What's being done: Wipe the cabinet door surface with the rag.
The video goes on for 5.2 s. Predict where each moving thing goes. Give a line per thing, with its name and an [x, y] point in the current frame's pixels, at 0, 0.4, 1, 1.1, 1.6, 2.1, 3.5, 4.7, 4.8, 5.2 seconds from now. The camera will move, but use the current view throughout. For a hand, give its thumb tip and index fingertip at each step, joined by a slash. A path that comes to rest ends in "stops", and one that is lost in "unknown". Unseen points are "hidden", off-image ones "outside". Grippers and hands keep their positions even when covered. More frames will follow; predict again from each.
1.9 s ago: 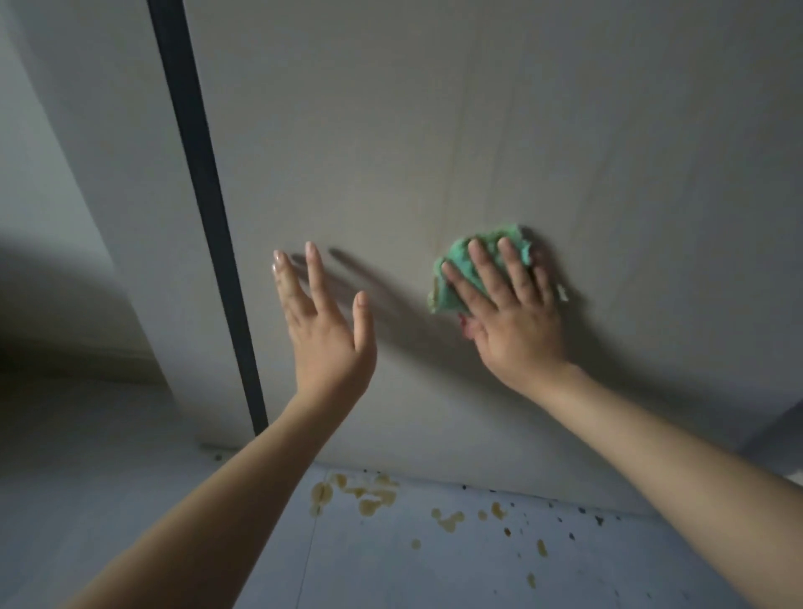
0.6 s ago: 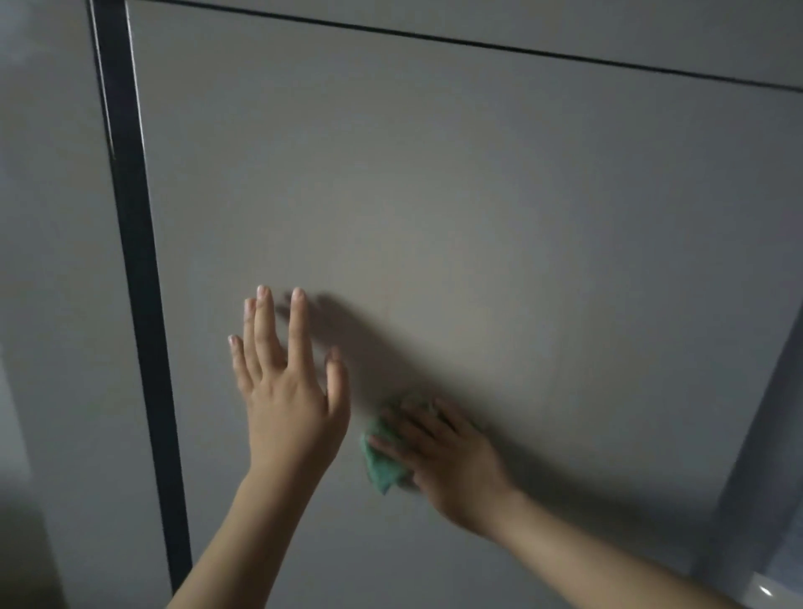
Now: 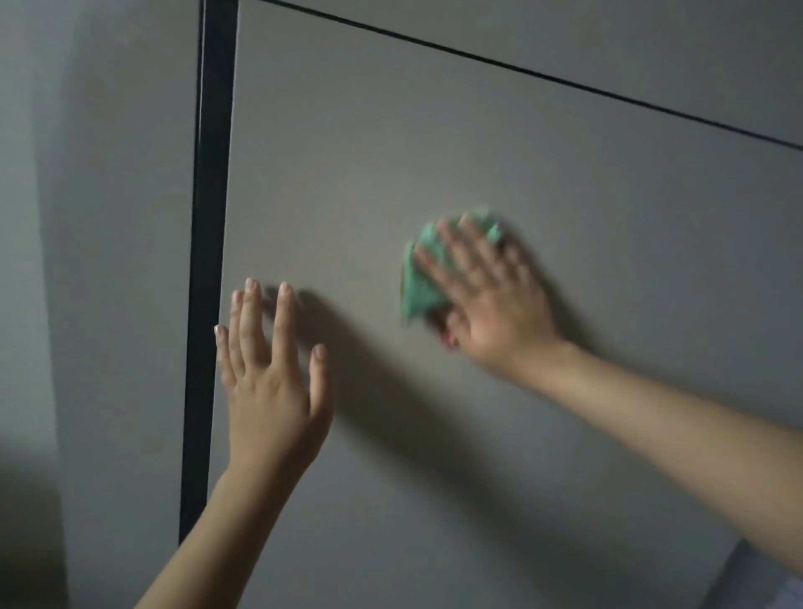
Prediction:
green and pink rag: [449, 270] [430, 418] [689, 249] [703, 244] [629, 378] [617, 469] [619, 538] [592, 606] [580, 596] outside
left hand: [318, 341]/[281, 283] [326, 341]/[283, 288] [488, 335]/[445, 280] [512, 340]/[473, 282] [517, 418]/[495, 358] [509, 467]/[490, 402] [529, 553]/[514, 486] [492, 555]/[503, 495] [494, 553]/[504, 495] [479, 550]/[485, 489]
right hand: [440, 297]/[420, 241] [453, 428]/[407, 411] [649, 265]/[692, 225] [668, 260]/[711, 240] [594, 394]/[617, 373] [579, 473]/[615, 453] [614, 521]/[653, 528] [582, 584]/[625, 588] [559, 581]/[605, 561] outside

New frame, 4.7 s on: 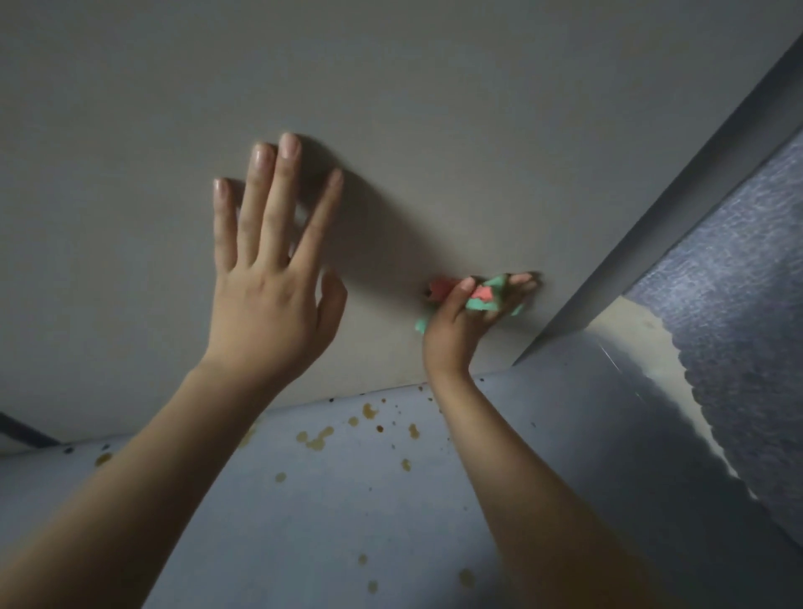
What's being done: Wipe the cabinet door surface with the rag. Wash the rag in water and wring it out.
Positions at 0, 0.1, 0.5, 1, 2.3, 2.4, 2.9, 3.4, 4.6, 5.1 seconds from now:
green and pink rag: [474, 298] [460, 290] [465, 324] [459, 360] [404, 382] [447, 372] [457, 299] [368, 383] hidden hidden
left hand: [325, 257]/[326, 166] [328, 256]/[328, 165] [309, 256]/[297, 162] [315, 265]/[287, 190] [313, 266]/[289, 188] [314, 267]/[296, 185] [333, 269]/[308, 183] [313, 307]/[282, 230] unknown
right hand: [466, 279]/[513, 276] [437, 279]/[493, 250] [472, 312]/[435, 320] [470, 366]/[429, 380] [412, 398]/[395, 386] [450, 365]/[421, 358] [464, 309]/[420, 295] [367, 370]/[321, 366] unknown

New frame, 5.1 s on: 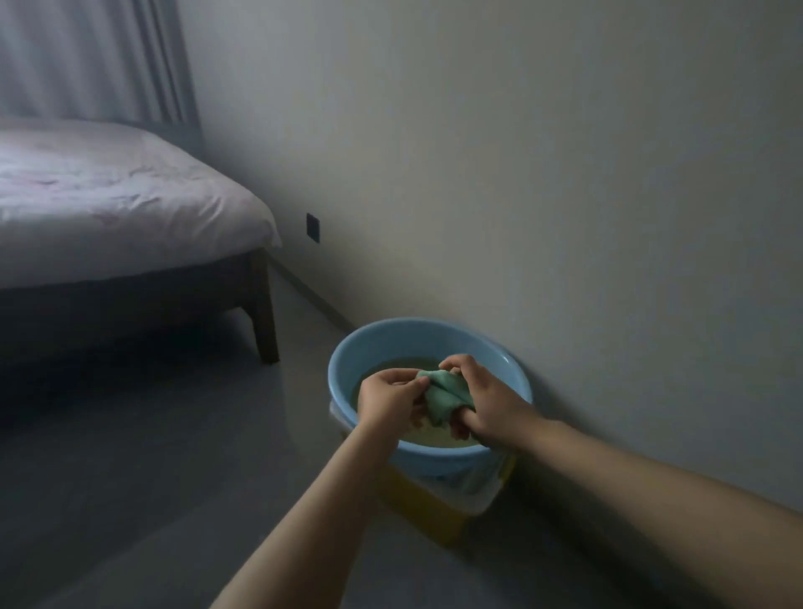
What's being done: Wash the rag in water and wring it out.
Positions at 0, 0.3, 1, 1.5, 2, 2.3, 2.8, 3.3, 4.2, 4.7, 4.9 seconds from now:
green and pink rag: [445, 397] [405, 388] [404, 397] [408, 370] [414, 389] [406, 393] [416, 387] [408, 399] [409, 394] [416, 382] [419, 386]
left hand: [427, 379]/[428, 378] [380, 368]/[385, 368] [388, 379]/[382, 388] [391, 351]/[398, 366] [391, 357]/[384, 374] [384, 360]/[383, 381] [393, 357]/[413, 370] [386, 368]/[396, 384] [390, 362]/[391, 383] [394, 351]/[412, 370] [390, 354]/[397, 376]
right hand: [447, 406]/[441, 365] [399, 404]/[399, 368] [411, 376]/[417, 383] [413, 343]/[402, 357] [432, 359]/[432, 378] [411, 363]/[403, 379] [407, 356]/[405, 376] [411, 361]/[404, 375] [419, 371]/[410, 386] [414, 345]/[415, 367] [434, 356]/[429, 380]

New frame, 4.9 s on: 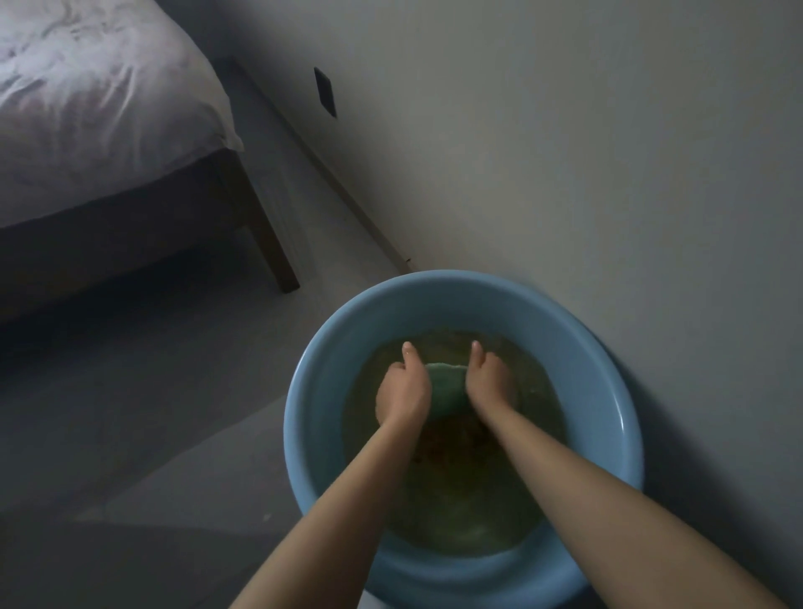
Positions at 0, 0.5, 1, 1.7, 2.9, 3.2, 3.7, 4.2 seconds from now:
green and pink rag: [447, 390] [422, 384] [447, 399] [448, 389] [452, 419] [446, 411] [438, 376] [436, 372]
left hand: [401, 344]/[415, 372] [405, 347]/[430, 367] [394, 354]/[405, 375] [415, 346]/[440, 367] [448, 386]/[440, 393] [437, 362]/[432, 378] [441, 320]/[446, 331] [404, 320]/[411, 312]
right hand: [478, 339]/[468, 373] [428, 338]/[414, 361] [486, 344]/[480, 375] [461, 327]/[446, 369] [452, 372]/[455, 374] [462, 336]/[466, 343] [498, 299]/[463, 310] [430, 353]/[422, 376]

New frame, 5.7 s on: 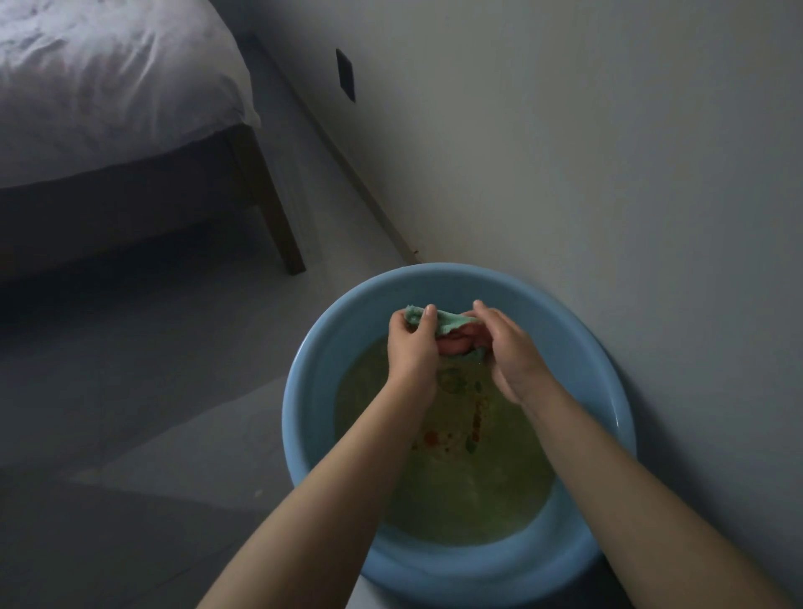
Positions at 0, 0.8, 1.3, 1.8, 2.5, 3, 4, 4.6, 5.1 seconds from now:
green and pink rag: [452, 333] [451, 342] [451, 338] [436, 342] [432, 351] [438, 366] [448, 351] [449, 328] outside
left hand: [432, 305]/[432, 309] [423, 307]/[432, 324] [430, 294]/[458, 311] [438, 305]/[429, 321] [445, 327]/[442, 356] [448, 328]/[445, 357] [452, 327]/[450, 345] [441, 293]/[457, 310] outside
right hand: [473, 301]/[454, 317] [458, 324]/[449, 319] [453, 303]/[447, 307] [498, 316]/[450, 318] [486, 342]/[463, 353] [482, 344]/[467, 357] [543, 347]/[564, 316] [521, 329]/[527, 314] outside

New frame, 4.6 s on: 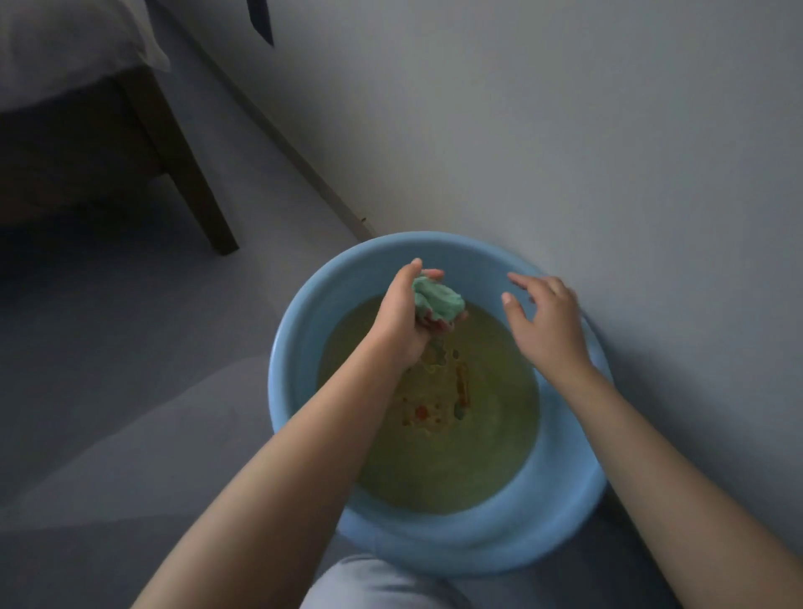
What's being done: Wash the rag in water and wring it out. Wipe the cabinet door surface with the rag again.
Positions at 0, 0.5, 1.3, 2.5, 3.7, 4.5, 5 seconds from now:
green and pink rag: [437, 303] outside hidden hidden hidden hidden hidden
left hand: [424, 266]/[443, 282] outside unknown
right hand: [506, 295]/[508, 279] outside unknown

